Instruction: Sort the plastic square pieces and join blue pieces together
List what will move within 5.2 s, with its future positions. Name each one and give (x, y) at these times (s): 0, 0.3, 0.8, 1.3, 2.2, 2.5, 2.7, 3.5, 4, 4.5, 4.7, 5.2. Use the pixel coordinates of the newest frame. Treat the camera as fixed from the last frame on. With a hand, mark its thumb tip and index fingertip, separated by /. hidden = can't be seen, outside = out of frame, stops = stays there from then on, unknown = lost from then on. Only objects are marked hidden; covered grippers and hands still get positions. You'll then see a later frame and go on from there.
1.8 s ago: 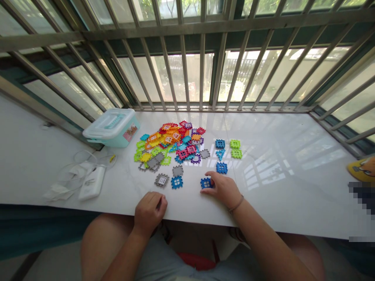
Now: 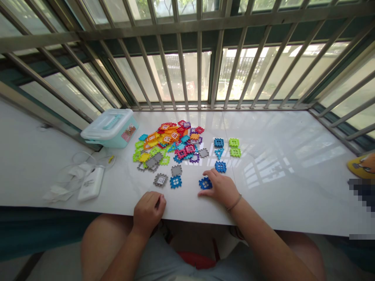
dark blue square plastic tile: (205, 183) (205, 185) (205, 186) (218, 169) (220, 166) stops
right hand: (198, 194)/(204, 176) (205, 198)/(206, 179) (207, 192)/(206, 181) (216, 177)/(222, 168) (220, 171)/(225, 162) (220, 171)/(225, 161) (220, 170)/(224, 161) (219, 170)/(224, 161) (219, 172)/(225, 160) stops

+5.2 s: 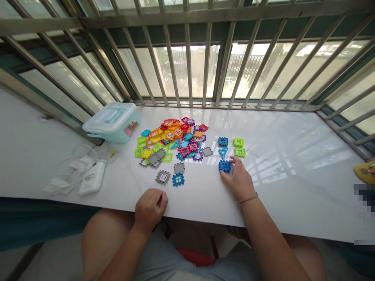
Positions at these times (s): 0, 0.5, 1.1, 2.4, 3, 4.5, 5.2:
teal-blue square plastic tile: (178, 180) (178, 180) (178, 180) (178, 180) (178, 180) (206, 181) (203, 181)
left hand: (163, 194)/(163, 200) (163, 194)/(164, 200) (163, 194)/(163, 200) (163, 194)/(163, 200) (164, 194)/(164, 198) (206, 187)/(200, 177) (198, 185)/(196, 172)

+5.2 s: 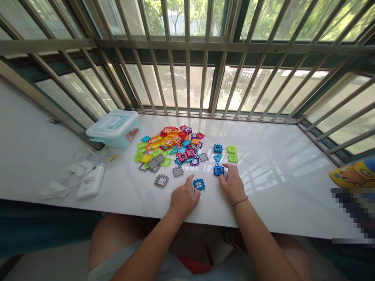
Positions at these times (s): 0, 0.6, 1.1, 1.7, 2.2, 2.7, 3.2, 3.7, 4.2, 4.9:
teal-blue square plastic tile: (199, 185) (197, 188) (199, 184) (206, 169) (210, 168) (210, 168) (214, 167) (223, 142) (218, 146) (218, 147)
left hand: (195, 189)/(193, 176) (200, 190)/(194, 190) (200, 184)/(196, 192) (206, 167)/(204, 173) (209, 168)/(208, 172) (209, 167)/(205, 174) (207, 165)/(207, 174) (207, 165)/(208, 172) stops
right hand: (222, 175)/(223, 165) (225, 173)/(224, 166) (210, 183)/(210, 177) (208, 179)/(214, 172) (210, 176)/(216, 170) (209, 176)/(216, 169) (213, 174)/(220, 166) (221, 145)/(229, 138) (218, 148)/(224, 142) (217, 150)/(222, 143)

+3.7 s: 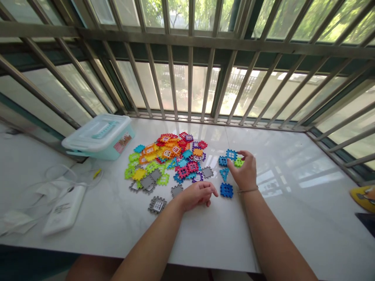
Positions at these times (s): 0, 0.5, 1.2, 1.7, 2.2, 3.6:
teal-blue square plastic tile: (231, 155) (224, 159) stops
right hand: (229, 159)/(239, 151) (224, 162)/(231, 155) stops

